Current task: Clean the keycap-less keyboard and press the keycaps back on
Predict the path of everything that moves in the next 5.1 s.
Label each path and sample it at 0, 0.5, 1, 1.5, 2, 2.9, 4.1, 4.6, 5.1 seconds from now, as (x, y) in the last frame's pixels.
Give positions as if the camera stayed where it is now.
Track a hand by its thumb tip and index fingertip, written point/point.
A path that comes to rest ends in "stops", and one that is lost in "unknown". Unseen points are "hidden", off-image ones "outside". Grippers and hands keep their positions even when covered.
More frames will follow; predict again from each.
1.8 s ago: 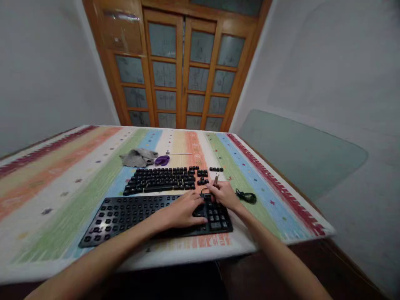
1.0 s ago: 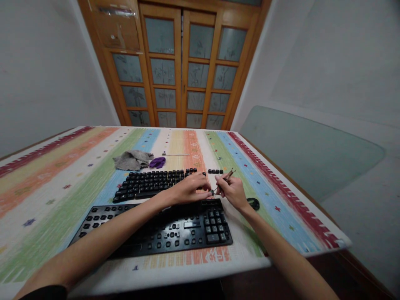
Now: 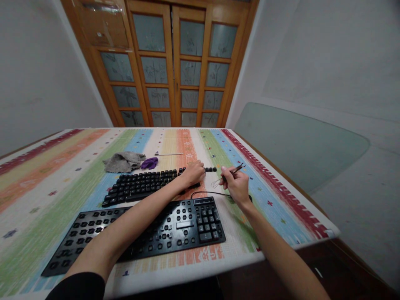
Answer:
wire keycap puller: (230, 173) (229, 176) (216, 198) (212, 201) (210, 197) (216, 184) (231, 178) stops
black keycap: hidden hidden hidden hidden hidden (207, 197) (208, 173) hidden hidden
left hand: (204, 173)/(201, 177) (202, 174)/(201, 175) (198, 212)/(202, 205) (203, 241)/(203, 214) (203, 240)/(201, 215) (208, 207)/(208, 200) (208, 173)/(207, 174) stops
right hand: (221, 167)/(222, 177) (219, 170)/(221, 180) (205, 198)/(210, 208) (201, 202)/(205, 210) (200, 195)/(206, 207) (206, 182)/(211, 195) (222, 172)/(223, 184) stops

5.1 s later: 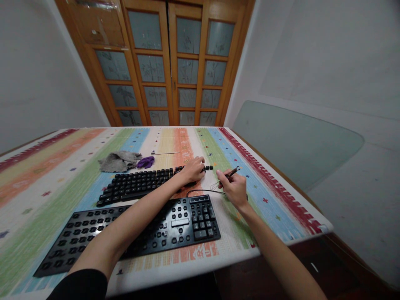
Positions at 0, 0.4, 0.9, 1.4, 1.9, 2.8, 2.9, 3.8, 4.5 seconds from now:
wire keycap puller: (227, 176) (223, 182) (217, 196) (212, 199) (210, 192) (214, 183) (214, 183) (222, 180) (233, 174)
black keycap: hidden hidden hidden hidden hidden (209, 200) (208, 200) (210, 193) (208, 170)
left hand: (203, 172)/(203, 173) (199, 173)/(200, 175) (199, 221)/(200, 203) (199, 232)/(202, 211) (199, 234)/(201, 211) (203, 223)/(200, 211) (205, 215)/(205, 202) (209, 195)/(209, 193) (209, 172)/(209, 173)
right hand: (217, 171)/(220, 182) (213, 178)/(217, 189) (206, 196)/(211, 206) (202, 199)/(206, 208) (199, 191)/(208, 202) (204, 182)/(208, 194) (205, 181)/(209, 194) (214, 175)/(215, 189) (225, 169)/(225, 182)

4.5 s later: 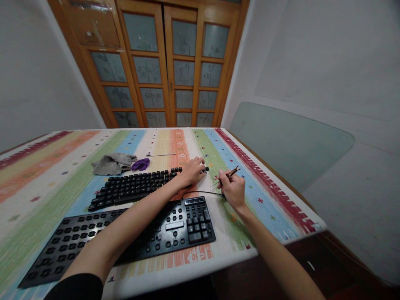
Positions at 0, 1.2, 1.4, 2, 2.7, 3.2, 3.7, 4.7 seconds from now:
wire keycap puller: (227, 175) (226, 177) (227, 177) (227, 177) (227, 177) (226, 177) (215, 190) (199, 210)
left hand: (205, 173)/(205, 174) (205, 174)/(204, 173) (203, 174)/(202, 172) (201, 173)/(201, 174) (201, 173)/(201, 174) (200, 174)/(201, 173) (192, 199)/(193, 198) (189, 235)/(192, 220)
right hand: (220, 170)/(220, 183) (218, 172)/(218, 183) (218, 172)/(218, 185) (218, 172)/(217, 184) (217, 173)/(217, 184) (217, 172)/(217, 184) (204, 188)/(209, 202) (186, 210)/(191, 218)

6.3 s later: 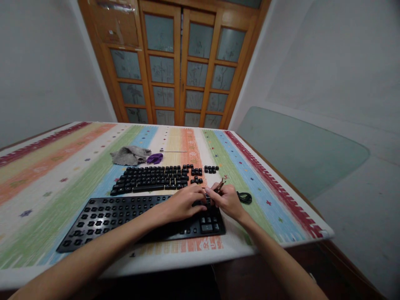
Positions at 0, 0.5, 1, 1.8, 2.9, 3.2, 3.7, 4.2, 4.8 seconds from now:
wire keycap puller: (217, 188) (223, 186) (234, 182) (234, 183) (222, 201) (215, 203) (211, 196) (215, 188) (224, 190)
black keycap: (210, 201) (213, 195) (210, 176) stops
left hand: (206, 210)/(206, 208) (208, 202)/(210, 202) (206, 178)/(208, 178) (205, 175)/(204, 176) (200, 207)/(202, 206) (198, 218)/(201, 214) (196, 219)/(201, 212) (197, 218)/(200, 213) (208, 205)/(208, 204)
right hand: (205, 189)/(210, 202) (214, 185)/(217, 198) (224, 177)/(223, 189) (223, 178)/(223, 190) (212, 199)/(215, 209) (207, 202)/(210, 210) (202, 196)/(207, 208) (205, 188)/(211, 202) (215, 187)/(218, 201)

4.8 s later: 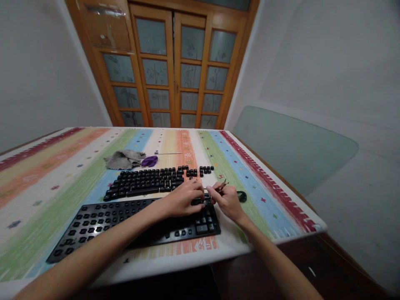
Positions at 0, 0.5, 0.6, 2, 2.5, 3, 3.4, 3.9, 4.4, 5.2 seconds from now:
wire keycap puller: (217, 190) (227, 186) (229, 185) (226, 198) (218, 202) (210, 203) (211, 187) (218, 186) (223, 189) (226, 188)
black keycap: (207, 198) (206, 175) stops
left hand: (203, 206)/(203, 204) (206, 177)/(205, 178) (206, 175)/(206, 178) (200, 206)/(203, 204) (198, 212)/(202, 208) (198, 212)/(204, 207) (197, 212)/(200, 212) (210, 213)/(211, 205) (213, 208)/(211, 203) (211, 204)/(210, 201)
right hand: (208, 187)/(212, 201) (218, 181)/(219, 194) (219, 181)/(220, 195) (216, 196)/(218, 207) (209, 198)/(213, 210) (202, 200)/(209, 211) (203, 188)/(209, 203) (209, 185)/(213, 200) (215, 186)/(216, 200) (218, 184)/(218, 199)

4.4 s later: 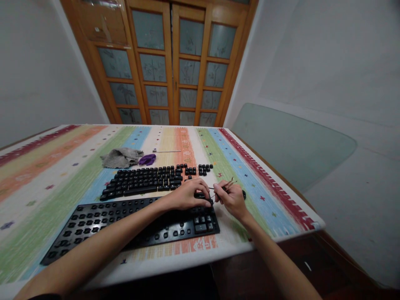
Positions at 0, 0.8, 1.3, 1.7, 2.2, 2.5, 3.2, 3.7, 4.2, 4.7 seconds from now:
wire keycap puller: (223, 188) (226, 187) (233, 182) (236, 183) (237, 185) (237, 185) (236, 186) (217, 208) (202, 212) (202, 208)
black keycap: (211, 202) (211, 199) (212, 185) (212, 174) stops
left hand: (212, 207)/(210, 202) (210, 204)/(209, 200) (210, 188)/(210, 186) (212, 176)/(211, 175) (209, 176)/(208, 176) (209, 176)/(209, 175) (204, 175)/(206, 172) (191, 227)/(195, 218) (191, 233)/(194, 222) (192, 234)/(194, 220)
right hand: (214, 185)/(216, 199) (217, 183)/(217, 198) (226, 175)/(224, 186) (228, 176)/(225, 188) (228, 178)/(225, 190) (228, 178)/(225, 191) (226, 180)/(224, 192) (205, 205)/(207, 217) (190, 213)/(194, 221) (194, 207)/(199, 220)

